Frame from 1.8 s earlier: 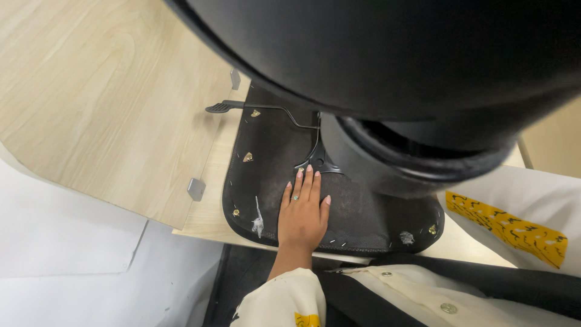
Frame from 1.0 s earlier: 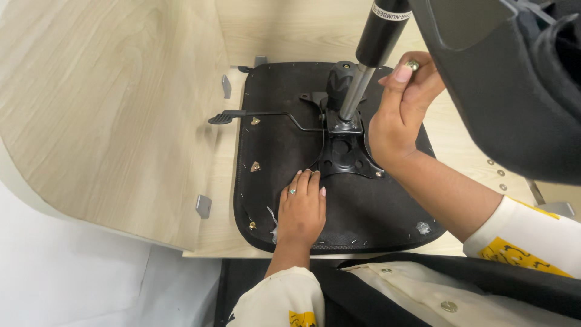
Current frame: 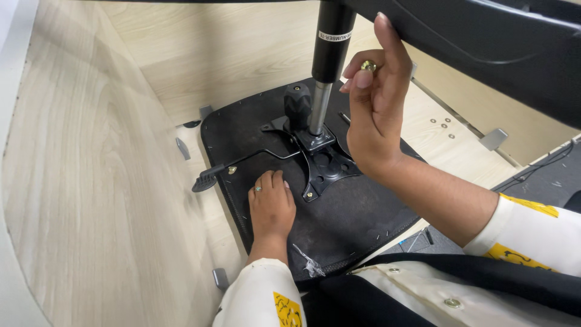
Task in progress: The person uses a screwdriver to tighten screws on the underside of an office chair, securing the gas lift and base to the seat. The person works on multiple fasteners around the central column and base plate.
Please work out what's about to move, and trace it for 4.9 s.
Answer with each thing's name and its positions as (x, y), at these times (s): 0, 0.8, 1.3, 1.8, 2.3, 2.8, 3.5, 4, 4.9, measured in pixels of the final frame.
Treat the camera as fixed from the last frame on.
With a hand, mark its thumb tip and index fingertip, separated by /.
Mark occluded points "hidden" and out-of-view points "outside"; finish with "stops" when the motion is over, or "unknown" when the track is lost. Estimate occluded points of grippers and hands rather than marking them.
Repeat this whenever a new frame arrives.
brass screw: (368, 66) (389, 52) (353, 74) (275, 117) (269, 115) hidden hidden hidden hidden
black wheeled chair base: (490, 45) (437, 12) (116, 52) stops
left hand: (286, 184)/(280, 172) (272, 184)/(271, 171) (272, 183)/(272, 168) (273, 181)/(268, 165) (270, 177)/(262, 162) stops
right hand: (358, 73)/(384, 36) (385, 60)/(417, 26) (346, 76)/(364, 52) (271, 117)/(267, 110) (270, 117)/(267, 109) (267, 119)/(264, 115) (257, 121)/(271, 117) (271, 120)/(265, 113) (257, 119)/(264, 118)

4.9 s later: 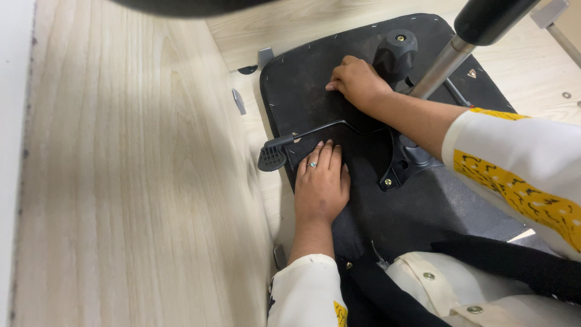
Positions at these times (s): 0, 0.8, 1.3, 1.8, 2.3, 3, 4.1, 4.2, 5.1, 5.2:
right hand: (329, 86)/(336, 85) (328, 84)/(343, 82) (336, 85)/(342, 77) (337, 90)/(332, 80) (331, 82)/(346, 78) (331, 83)/(349, 76) (334, 83)/(346, 75) (330, 81)/(349, 79) (325, 81)/(345, 76) (326, 81)/(347, 71)

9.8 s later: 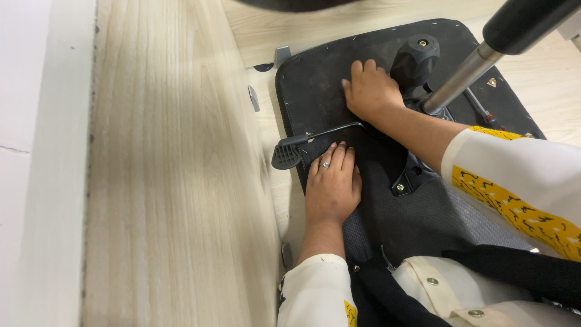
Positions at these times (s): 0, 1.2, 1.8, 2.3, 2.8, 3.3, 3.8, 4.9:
red and black screwdriver: (483, 110) (482, 118) (411, 158) (392, 79) (393, 64) (393, 63) (381, 52) (399, 31)
left hand: (354, 169)/(350, 148) (354, 168)/(349, 148) (353, 168)/(349, 147) (353, 168)/(349, 148) (352, 169)/(348, 148) (353, 170)/(349, 149) (371, 163)/(374, 142) (389, 44)/(392, 22)
right hand: (346, 83)/(362, 78) (471, 133)/(491, 116) (411, 164)/(400, 158) (395, 90)/(406, 66) (399, 61)/(411, 38) (397, 62)/(409, 39) (381, 48)/(392, 16) (389, 40)/(391, 11)

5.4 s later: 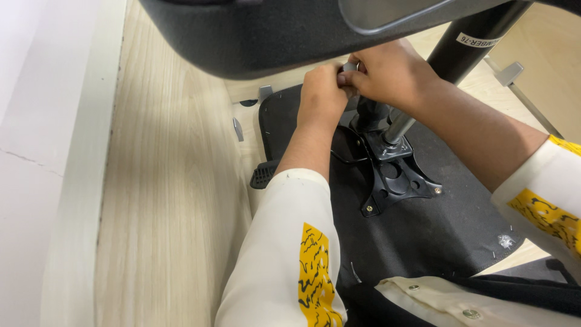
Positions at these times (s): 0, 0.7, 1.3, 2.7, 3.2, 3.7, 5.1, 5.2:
red and black screwdriver: (348, 72) (347, 80) (336, 91) (333, 93) (333, 94) (329, 99) (336, 86) (338, 86)
left hand: (351, 91)/(348, 78) (351, 93)/(344, 83) (339, 94)/(342, 85) (334, 108)/(333, 92) (334, 107)/(331, 95) (330, 110)/(330, 96) (340, 100)/(334, 83) (344, 97)/(334, 78)
right hand: (345, 79)/(355, 73) (340, 88)/(357, 72) (336, 87)/(330, 75) (323, 99)/(336, 80) (324, 101)/(340, 90) (326, 108)/(331, 89) (335, 90)/(327, 79) (339, 89)/(334, 74)

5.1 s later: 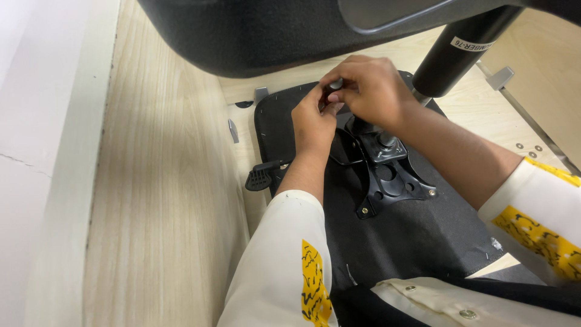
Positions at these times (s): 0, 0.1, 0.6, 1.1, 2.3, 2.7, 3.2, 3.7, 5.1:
right hand: (333, 92)/(325, 81) (336, 91)/(332, 76) (338, 87)/(333, 65) (331, 99)/(322, 71) (335, 99)/(322, 83) (330, 109)/(326, 75) (338, 93)/(326, 73) (330, 102)/(325, 84) (327, 110)/(334, 77)

